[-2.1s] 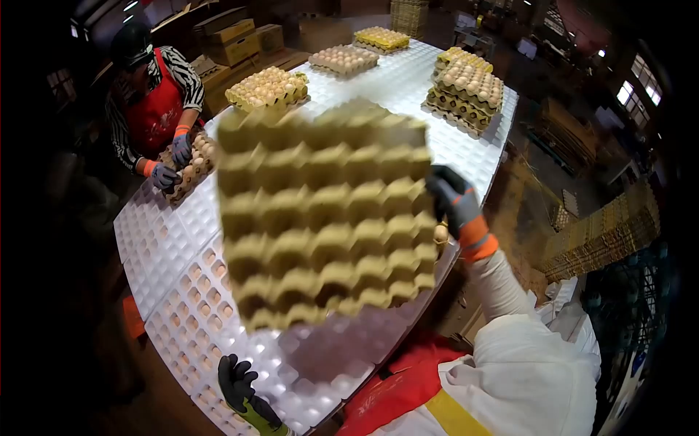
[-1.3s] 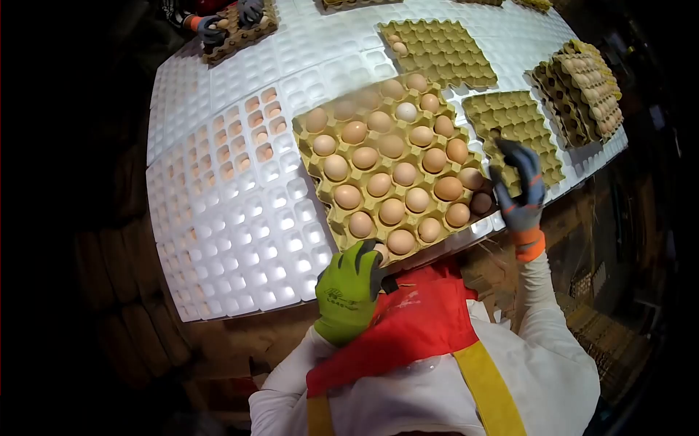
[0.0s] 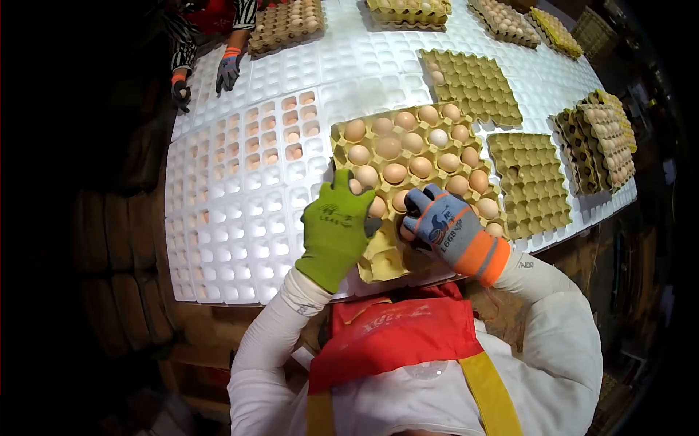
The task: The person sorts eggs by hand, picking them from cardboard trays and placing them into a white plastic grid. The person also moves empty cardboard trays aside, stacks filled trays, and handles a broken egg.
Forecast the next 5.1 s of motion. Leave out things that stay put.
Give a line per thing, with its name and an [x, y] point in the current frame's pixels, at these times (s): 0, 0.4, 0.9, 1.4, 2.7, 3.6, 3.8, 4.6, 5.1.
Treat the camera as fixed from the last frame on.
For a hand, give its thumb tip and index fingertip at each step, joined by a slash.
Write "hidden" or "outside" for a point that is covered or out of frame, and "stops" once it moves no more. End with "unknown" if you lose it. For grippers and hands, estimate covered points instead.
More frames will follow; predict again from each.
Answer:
handful of brown eggs: [366, 198] [355, 202] [356, 200] [349, 209] [195, 257] [198, 271] [198, 271] hidden hidden
handful of brown eggs: [410, 229] [405, 197] [424, 190] [413, 195] [212, 225] [233, 231] stops
left hand: [373, 221]/[369, 196] [367, 213]/[357, 190] [371, 223]/[359, 192] [356, 221]/[349, 195] [201, 250]/[196, 242] [192, 272]/[183, 261] [193, 276]/[187, 267] [200, 226]/[199, 217] [218, 212]/[216, 213]
right hand: [418, 237]/[412, 218] [420, 199]/[412, 183] [423, 190]/[412, 177] [412, 201]/[415, 188] [210, 236]/[208, 227] [221, 212]/[225, 212] [222, 212]/[226, 213] [218, 201]/[220, 198] [250, 237]/[249, 228]

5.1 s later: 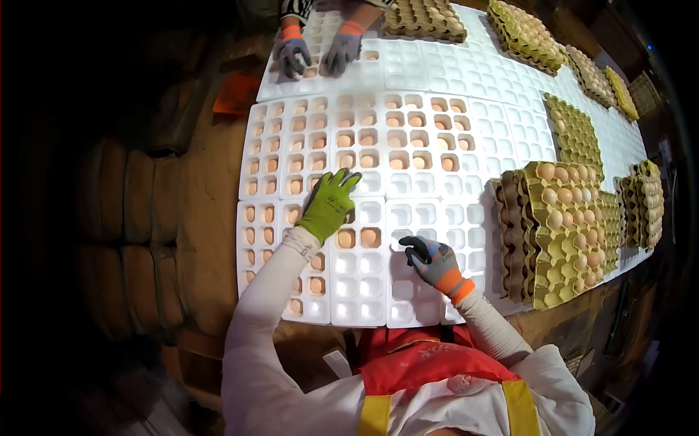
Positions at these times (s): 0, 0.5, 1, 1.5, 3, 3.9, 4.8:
brown egg: hidden hidden hidden [369, 203] [598, 231] stops
pale egg: [561, 127] [561, 127] [561, 127] [561, 127] [561, 127] hidden [565, 143]
left hand: [347, 212]/[344, 214] [347, 217]/[348, 213] [350, 218]/[348, 211] [380, 215]/[383, 195] [593, 141]/[593, 133] [568, 135]/[573, 122] [569, 144]/[568, 136]
right hand: [407, 255]/[404, 242] [394, 287]/[382, 265] [391, 296]/[387, 275] [383, 282]/[384, 265] [613, 228]/[618, 221] stops

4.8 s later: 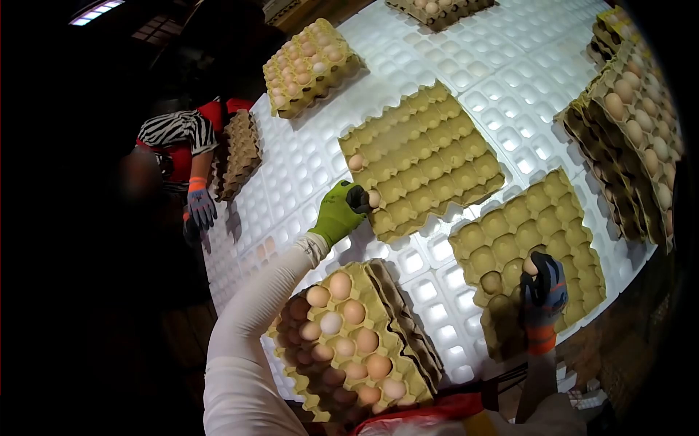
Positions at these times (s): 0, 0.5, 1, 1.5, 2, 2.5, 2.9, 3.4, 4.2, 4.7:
yellow-green cardboard egg tray: [528, 259] [528, 259] [528, 259] [528, 259] [528, 259] [545, 276] [490, 219] [445, 72] [431, 73] [483, 84]
yellow-green cardboard egg tray: [422, 160] [422, 160] [422, 160] [422, 160] [422, 160] [422, 160] [422, 160] [416, 170] [310, 180] [361, 149]
brown egg: [531, 265] [531, 266] [532, 259] [536, 254] [536, 254] [565, 266] [499, 200] [435, 54] [422, 51] hidden
pale egg: [372, 199] [371, 199] [371, 199] [371, 199] [371, 199] [371, 199] [371, 199] [330, 205] [254, 216] [275, 216]
brown egg: [356, 162] [355, 161] [354, 162] [387, 151] [322, 184] [318, 234] stops
left hand: [365, 208]/[359, 197] [360, 169]/[350, 153] [346, 165]/[354, 148] [387, 163]/[387, 143] [309, 175]/[333, 190] [309, 222]/[304, 222] [361, 207]/[360, 209] [369, 192]/[373, 193] [263, 213]/[263, 210] [281, 217]/[291, 203]
right hand: [531, 277]/[536, 259] [531, 276]/[536, 260] [533, 272]/[539, 254] [567, 336]/[576, 325] [561, 326]/[566, 314] [562, 348]/[570, 332] [548, 288]/[553, 269] [493, 93]/[499, 98] [476, 110]/[474, 105] [505, 162]/[481, 150]

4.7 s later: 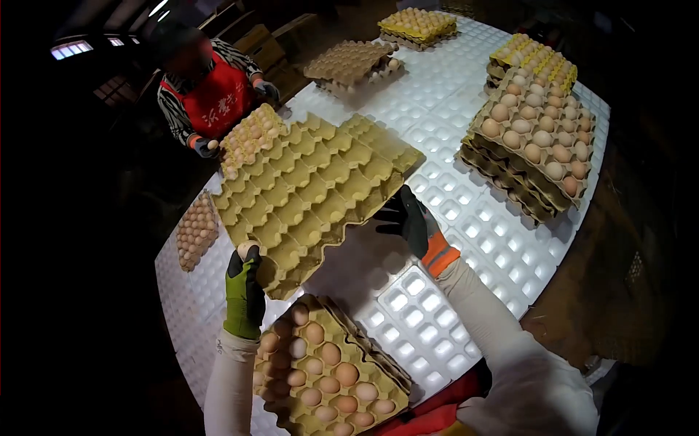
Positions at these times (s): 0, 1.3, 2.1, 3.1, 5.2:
yellow-green cardboard egg tray: [382, 145] [382, 145] [346, 172] [359, 160] [359, 160]
yellow-green cardboard egg tray: [304, 202] [398, 103] [420, 108] stops
brown egg: hidden [326, 155] [324, 173] hidden hidden
pale egg: [247, 250] [367, 124] [387, 128] hidden hidden
left hand: [252, 250]/[257, 243] [295, 246]/[286, 218] [247, 409]/[238, 395] [260, 421]/[242, 409] unknown
right hand: [405, 193]/[388, 191] [409, 132]/[401, 131] [364, 206]/[361, 184] [309, 429]/[295, 423] unknown

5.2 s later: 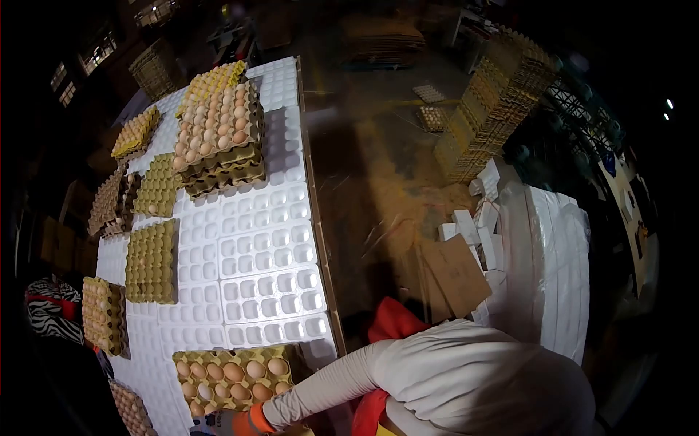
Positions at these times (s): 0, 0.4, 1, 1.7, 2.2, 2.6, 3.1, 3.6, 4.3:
handful of pale eggs: hidden outside [432, 352] [433, 342] [444, 343] [440, 344] [441, 339] [442, 331] [400, 318]
cracked egg: hidden outside [298, 414] hidden hidden hidden hidden hidden hidden

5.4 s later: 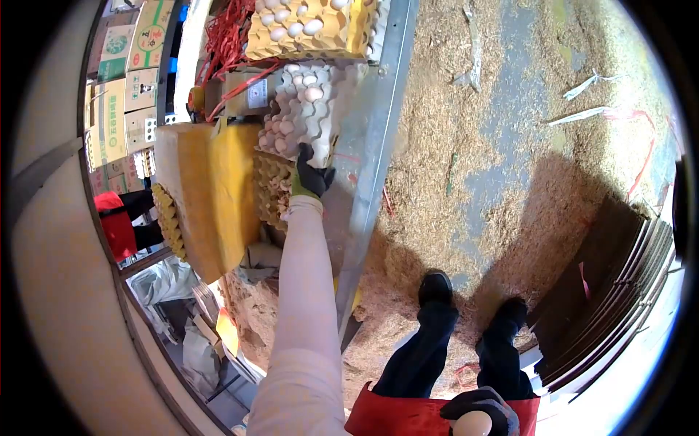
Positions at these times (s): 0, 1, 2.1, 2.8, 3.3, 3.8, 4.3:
grey cardboard tray with some eggs: [303, 112] outside hidden hidden hidden hidden hidden
handful of pale eggs: [473, 425] outside hidden hidden hidden hidden hidden
left hand: [299, 145]/[316, 142] [322, 414]/[317, 383] unknown
right hand: [453, 435]/[459, 399] outside unknown

